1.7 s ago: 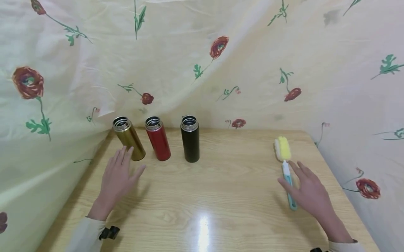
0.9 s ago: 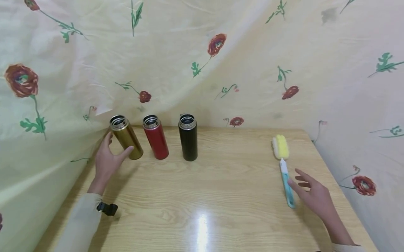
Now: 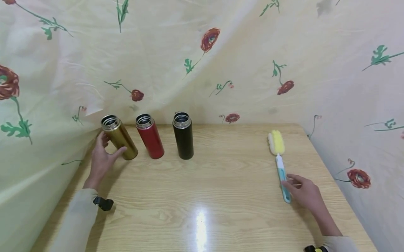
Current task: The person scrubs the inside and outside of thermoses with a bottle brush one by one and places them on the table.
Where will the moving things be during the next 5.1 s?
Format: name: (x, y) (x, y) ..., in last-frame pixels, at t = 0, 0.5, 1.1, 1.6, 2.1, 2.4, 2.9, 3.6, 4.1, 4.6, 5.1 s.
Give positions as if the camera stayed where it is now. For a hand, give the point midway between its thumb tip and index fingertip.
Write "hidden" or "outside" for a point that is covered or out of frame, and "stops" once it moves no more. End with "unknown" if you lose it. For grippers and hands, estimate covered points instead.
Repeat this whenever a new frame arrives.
gold thermos: (120, 138) (120, 138) (120, 138) (120, 138) (119, 139) (117, 144) (113, 152) (137, 160) (156, 162) (169, 163) (177, 165)
bottle brush with blue handle and yellow sponge head: (280, 165) (277, 165) (279, 161) (288, 157) (297, 158) (298, 157) (300, 157) (300, 149) (293, 143) (293, 135) (290, 123)
left hand: (123, 139) (121, 138) (122, 138) (124, 137) (125, 139) (123, 142) (120, 151) (143, 160) (162, 164) (172, 167) (182, 167)
right hand: (291, 178) (289, 182) (301, 177) (317, 166) (333, 163) (335, 156) (337, 147) (341, 132) (337, 124) (342, 117) (346, 101)

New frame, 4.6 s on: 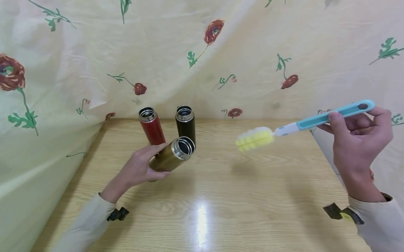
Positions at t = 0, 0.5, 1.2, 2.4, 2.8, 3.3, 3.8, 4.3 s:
gold thermos: (172, 156) (180, 158) (186, 162) (190, 165) stops
bottle brush with blue handle and yellow sponge head: (298, 126) (294, 114) (269, 113) (258, 119) (253, 123) (250, 124) (249, 126) (247, 127)
left hand: (175, 160) (185, 161) (194, 162) (197, 165) stops
right hand: (347, 111) (351, 94) (323, 87) (304, 93) (296, 97) (291, 100) (290, 101) (286, 103)

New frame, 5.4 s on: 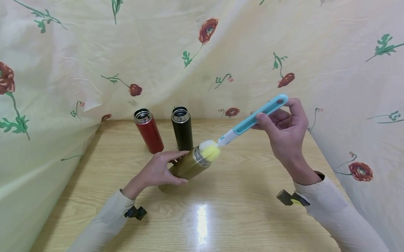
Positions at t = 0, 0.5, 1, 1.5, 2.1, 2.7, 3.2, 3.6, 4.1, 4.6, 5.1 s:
bottle brush with blue handle and yellow sponge head: (234, 132) (234, 132) (231, 136) (230, 137) (228, 140) (226, 142) (212, 155) (212, 153) (212, 154) (216, 149) (221, 148)
right hand: (271, 110) (270, 110) (266, 114) (265, 116) (262, 119) (258, 123) (242, 139) (241, 138) (241, 137) (248, 131) (254, 129)

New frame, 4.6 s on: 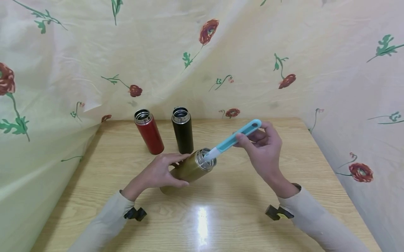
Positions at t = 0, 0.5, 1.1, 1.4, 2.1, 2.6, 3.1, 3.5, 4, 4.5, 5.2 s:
bottle brush with blue handle and yellow sponge head: (217, 150) (222, 149) (223, 149) (225, 149) (231, 145) (228, 143) (228, 144) (225, 147) (217, 153) (212, 156) (216, 155)
right hand: (249, 132) (255, 129) (258, 131) (260, 130) (269, 126) (264, 126) (263, 128) (259, 130) (248, 138) (243, 143) (248, 138)

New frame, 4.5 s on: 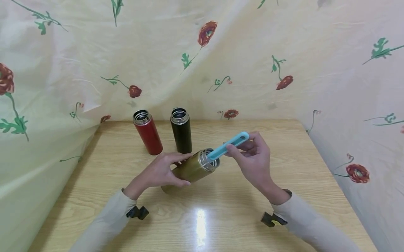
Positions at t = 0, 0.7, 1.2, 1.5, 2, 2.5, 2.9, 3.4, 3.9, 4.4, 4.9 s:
bottle brush with blue handle and yellow sponge head: (210, 157) (213, 155) (219, 152) (221, 151) (222, 150) (216, 154) (213, 156) (211, 157) (213, 156) (220, 152) (225, 151)
right hand: (240, 144) (244, 140) (252, 135) (254, 134) (256, 133) (247, 138) (243, 141) (241, 143) (243, 142) (252, 136) (258, 134)

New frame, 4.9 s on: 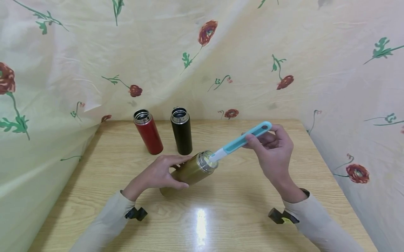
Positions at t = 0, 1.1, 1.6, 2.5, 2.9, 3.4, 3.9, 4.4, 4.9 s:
bottle brush with blue handle and yellow sponge head: (225, 150) (213, 157) (209, 159) (212, 156) (216, 154) (218, 151) (219, 151) (214, 156) (207, 161)
right hand: (258, 133) (242, 142) (237, 145) (243, 141) (247, 138) (250, 135) (250, 135) (244, 140) (237, 147)

